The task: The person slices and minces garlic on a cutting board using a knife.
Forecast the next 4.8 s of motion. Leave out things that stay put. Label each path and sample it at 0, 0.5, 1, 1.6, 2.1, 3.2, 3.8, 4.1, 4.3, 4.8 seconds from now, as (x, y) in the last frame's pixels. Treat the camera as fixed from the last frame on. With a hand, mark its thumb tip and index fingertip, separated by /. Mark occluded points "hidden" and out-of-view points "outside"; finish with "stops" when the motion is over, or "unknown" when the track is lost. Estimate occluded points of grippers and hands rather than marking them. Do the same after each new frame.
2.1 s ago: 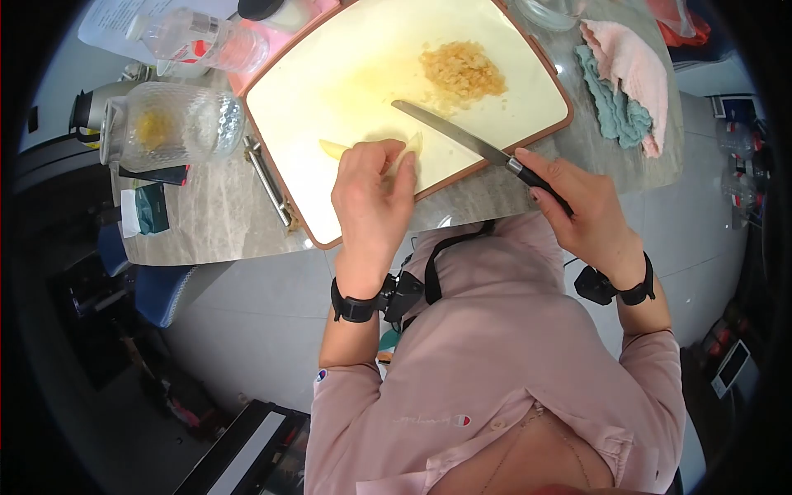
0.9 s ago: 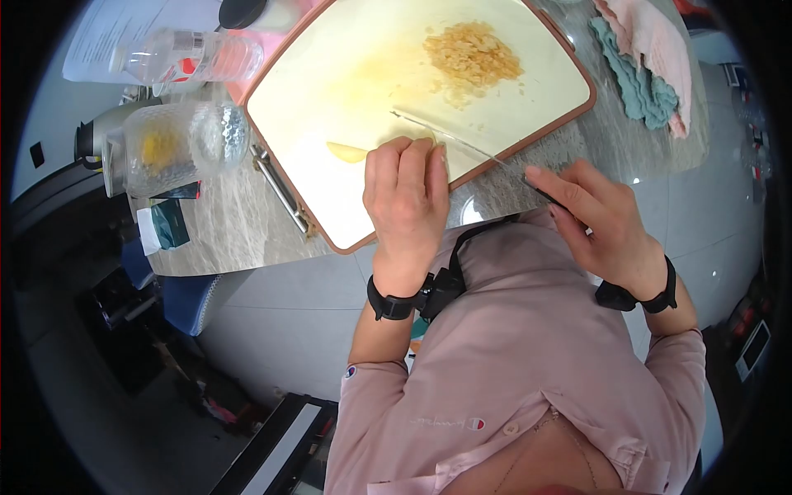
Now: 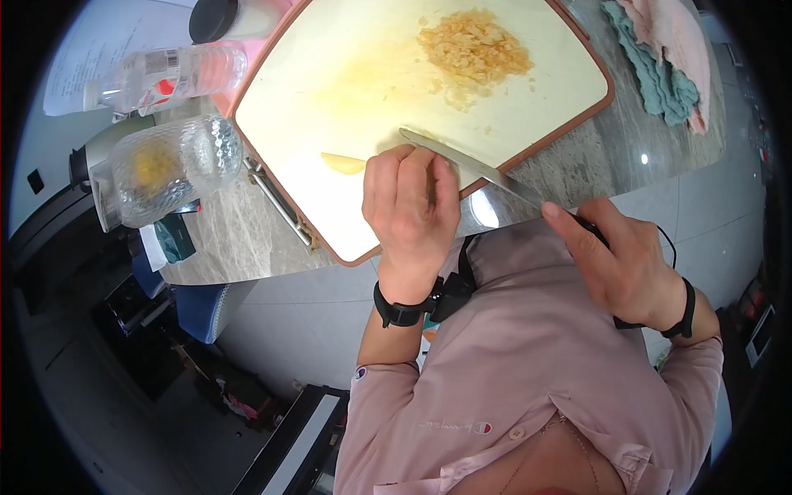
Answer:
black-handled kitchen knife: (510, 184) (501, 178) (515, 187) (510, 187) (507, 175) (512, 194) (513, 197) (509, 199) stops
right hand: (585, 250)/(547, 203) (577, 242)/(541, 191) (586, 251)/(554, 204) (586, 251)/(552, 204) (581, 242)/(548, 194) (584, 256)/(550, 209) (584, 258)/(552, 213) (579, 269)/(547, 220) (577, 272)/(546, 221) (575, 261)/(546, 213)

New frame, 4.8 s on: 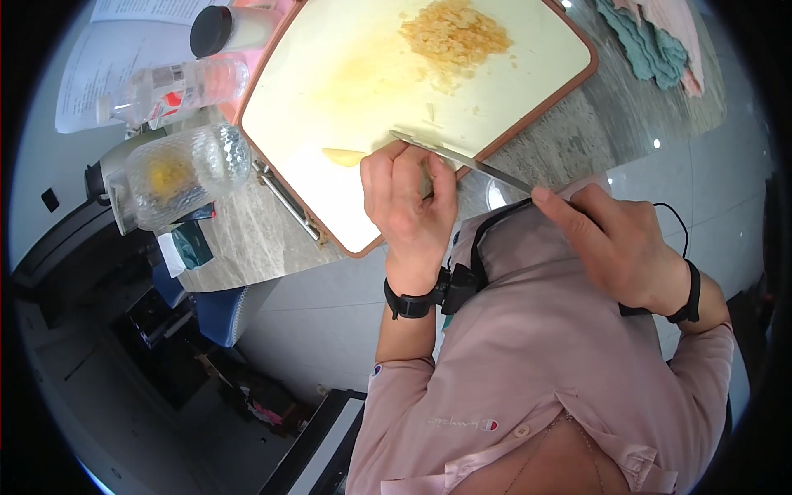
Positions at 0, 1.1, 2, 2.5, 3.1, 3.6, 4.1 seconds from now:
black-handled kitchen knife: (499, 174) (493, 168) (500, 181) (493, 171) (490, 171) (511, 145) (487, 140)
pale yellow garlic slices: (428, 142) (427, 142) (427, 150) (426, 147) (423, 152) (421, 135) (417, 130)
left hand: (432, 155)/(427, 148) (428, 157)/(423, 152) (429, 161)/(424, 153) (429, 160)/(422, 156) (426, 165)/(420, 157) (419, 150)/(419, 141) (417, 149)/(413, 136)
right hand: (579, 236)/(539, 186) (575, 229)/(534, 180) (579, 244)/(539, 193) (576, 230)/(536, 183) (572, 220)/(531, 177) (585, 200)/(560, 156) (574, 192)/(530, 152)

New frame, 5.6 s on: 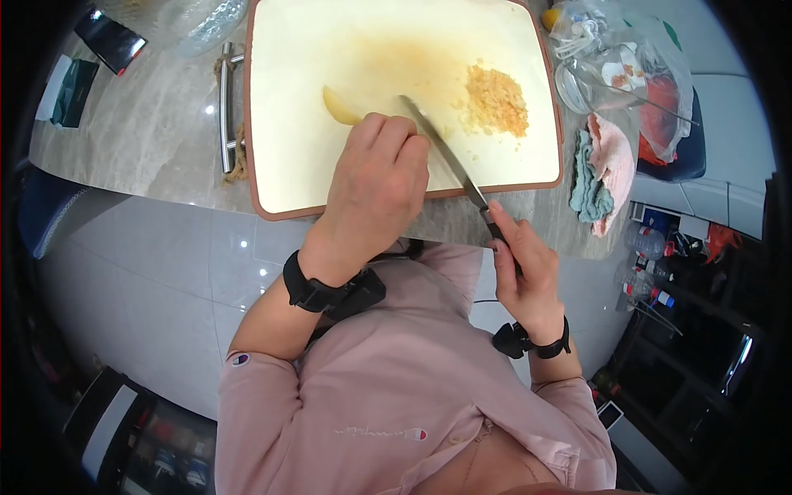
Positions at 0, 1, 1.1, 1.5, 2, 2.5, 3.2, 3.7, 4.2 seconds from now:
black-handled kitchen knife: (463, 178) (464, 193) (464, 192) (468, 189) (469, 184) (469, 184) (464, 193) stops
right hand: (498, 245)/(492, 205) (499, 261)/(494, 219) (498, 259)/(491, 218) (499, 257)/(496, 216) (497, 253)/(492, 212) (499, 253)/(494, 211) (499, 259)/(493, 217) (498, 260)/(494, 219) (494, 264)/(488, 222)

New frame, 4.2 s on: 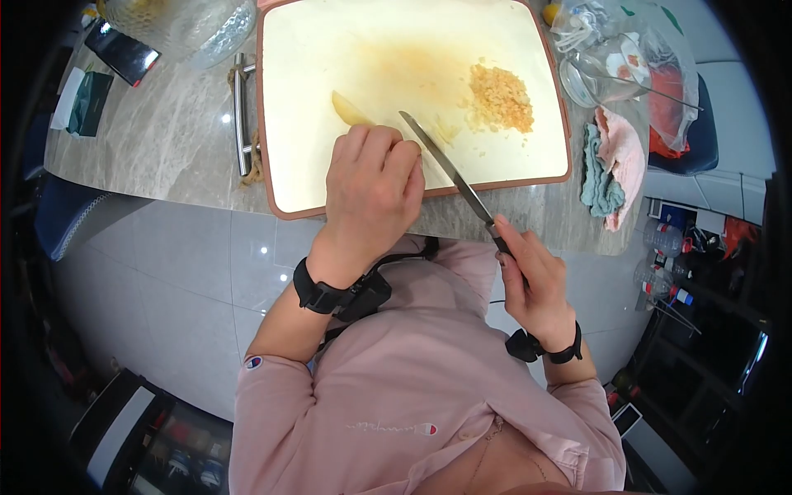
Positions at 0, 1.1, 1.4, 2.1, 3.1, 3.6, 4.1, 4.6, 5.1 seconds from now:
black-handled kitchen knife: (467, 192) (489, 188) (486, 185) (481, 185) (483, 186) (524, 173) (503, 188) (531, 166) (531, 159)
left hand: (406, 160)/(413, 153) (405, 185)/(472, 155) (415, 175)/(460, 132) (420, 163)/(449, 136) (414, 155)/(433, 145) (430, 144)/(436, 135) (448, 147)/(461, 136) (425, 149)/(452, 124) (427, 145)/(470, 128)
right hand: (504, 258)/(495, 216) (527, 248)/(518, 219) (528, 245)/(516, 215) (521, 248)/(512, 216) (517, 251)/(511, 217) (553, 239)/(547, 212) (537, 249)/(530, 221) (548, 226)/(563, 203) (542, 214)/(560, 191)

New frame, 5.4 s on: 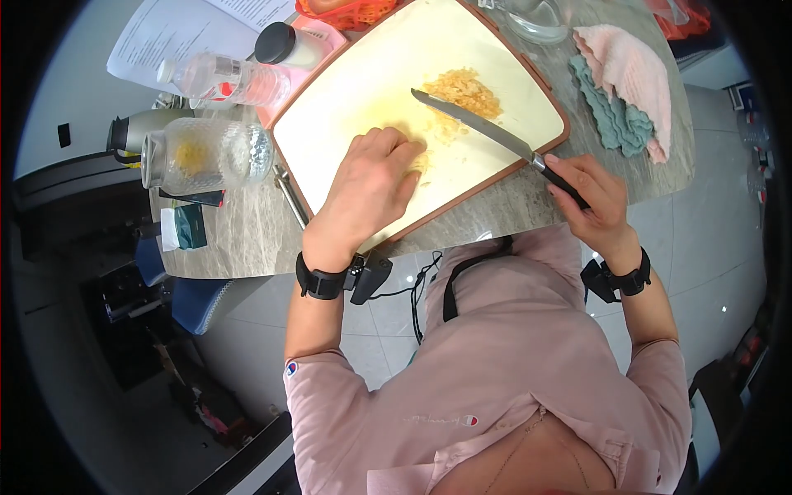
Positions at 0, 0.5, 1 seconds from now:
left hand: (411, 177)/(421, 150) (419, 173)/(411, 158) (418, 177)/(410, 170)

